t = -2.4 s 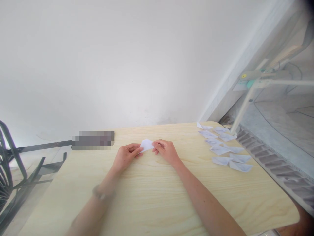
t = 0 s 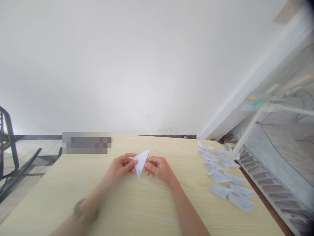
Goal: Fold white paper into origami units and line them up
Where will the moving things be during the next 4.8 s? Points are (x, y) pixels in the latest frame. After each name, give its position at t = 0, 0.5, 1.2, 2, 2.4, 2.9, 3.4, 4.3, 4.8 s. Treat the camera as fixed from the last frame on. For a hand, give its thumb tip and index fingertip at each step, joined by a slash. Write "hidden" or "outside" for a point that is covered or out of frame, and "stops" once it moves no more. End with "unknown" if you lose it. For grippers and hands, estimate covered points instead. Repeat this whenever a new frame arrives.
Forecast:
white folded origami paper: (141, 162) (143, 165) (136, 173) (134, 170) (133, 170) (134, 171) (135, 171) (138, 164) (138, 165)
left hand: (137, 162)/(138, 158) (137, 163)/(140, 159) (137, 163)/(141, 168) (134, 161)/(138, 159) (135, 161)/(139, 161) (135, 163)/(138, 162) (136, 163)/(138, 155) (138, 165)/(141, 167) (138, 167)/(140, 167)
right hand: (147, 165)/(143, 166) (144, 167)/(145, 172) (140, 168)/(142, 169) (141, 167)/(141, 164) (140, 166)/(141, 170) (141, 167)/(142, 173) (142, 165)/(141, 170) (146, 160)/(144, 164) (145, 161)/(143, 164)

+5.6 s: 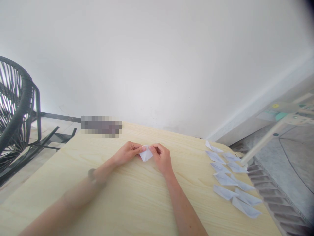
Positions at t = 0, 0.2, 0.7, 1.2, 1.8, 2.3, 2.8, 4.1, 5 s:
left hand: (146, 149)/(147, 156) (148, 156)/(149, 154) (147, 156)/(147, 159) (146, 157)/(146, 162) (147, 151)/(149, 149) (146, 153)/(148, 146) (147, 158)/(149, 150) (147, 157)/(150, 148) (148, 162)/(149, 149)
right hand: (152, 147)/(150, 149) (152, 147)/(151, 149) (152, 148)/(148, 149) (151, 148)/(148, 151) (153, 147)/(150, 149) (151, 148)/(150, 151) (152, 151)/(149, 148) (157, 151)/(154, 150) (156, 154)/(153, 151)

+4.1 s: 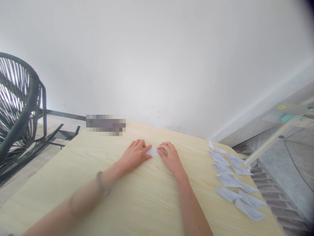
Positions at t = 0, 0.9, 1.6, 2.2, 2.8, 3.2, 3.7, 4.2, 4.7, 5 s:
white folded origami paper: (153, 151) (151, 152) (152, 151) (152, 150) (153, 145) (151, 147) (150, 150) stops
left hand: (150, 156)/(153, 147) (151, 161)/(152, 148) (149, 155)/(153, 150) (148, 152)/(152, 147) (148, 148)/(152, 143) stops

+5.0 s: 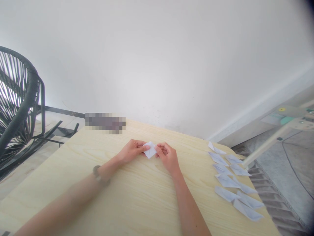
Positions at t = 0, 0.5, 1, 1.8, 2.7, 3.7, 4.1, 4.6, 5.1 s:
right hand: (157, 148)/(156, 149) (156, 150)/(155, 158) (155, 150)/(154, 157) (155, 151)/(154, 156) (157, 148)/(156, 154) (157, 148)/(155, 150) (155, 150)/(154, 155) (158, 148)/(155, 151) (156, 150)/(154, 155)

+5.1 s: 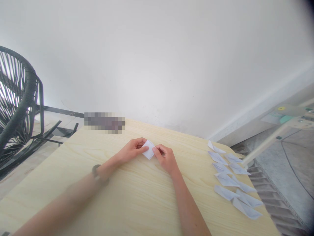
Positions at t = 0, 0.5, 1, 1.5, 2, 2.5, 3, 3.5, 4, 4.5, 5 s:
white folded origami paper: (149, 149) (149, 150) (150, 145) (150, 144) (151, 143) (151, 145) (149, 146) stops
left hand: (149, 149)/(152, 146) (149, 152)/(150, 149) (149, 151)/(150, 143) (149, 148)/(151, 142) (149, 148)/(151, 145) (150, 150)/(151, 151) (149, 149)/(149, 151) (150, 150)/(150, 152) (149, 149)/(145, 156) (149, 150)/(144, 157) (150, 149)/(149, 156)

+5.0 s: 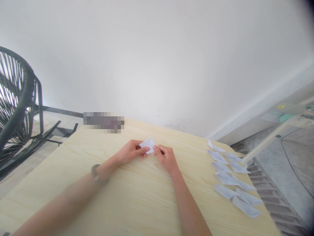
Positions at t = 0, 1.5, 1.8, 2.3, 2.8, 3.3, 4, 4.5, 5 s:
left hand: (149, 149)/(148, 155) (149, 149)/(149, 152) (149, 150)/(149, 151) (148, 146)/(150, 145) (147, 143)/(151, 145) (147, 143)/(149, 143) (144, 146)/(148, 147) stops
right hand: (156, 148)/(155, 158) (154, 149)/(155, 155) (154, 150)/(155, 158) (156, 148)/(154, 152) (158, 145)/(156, 150) (158, 145)/(156, 146) (157, 148)/(152, 145) stops

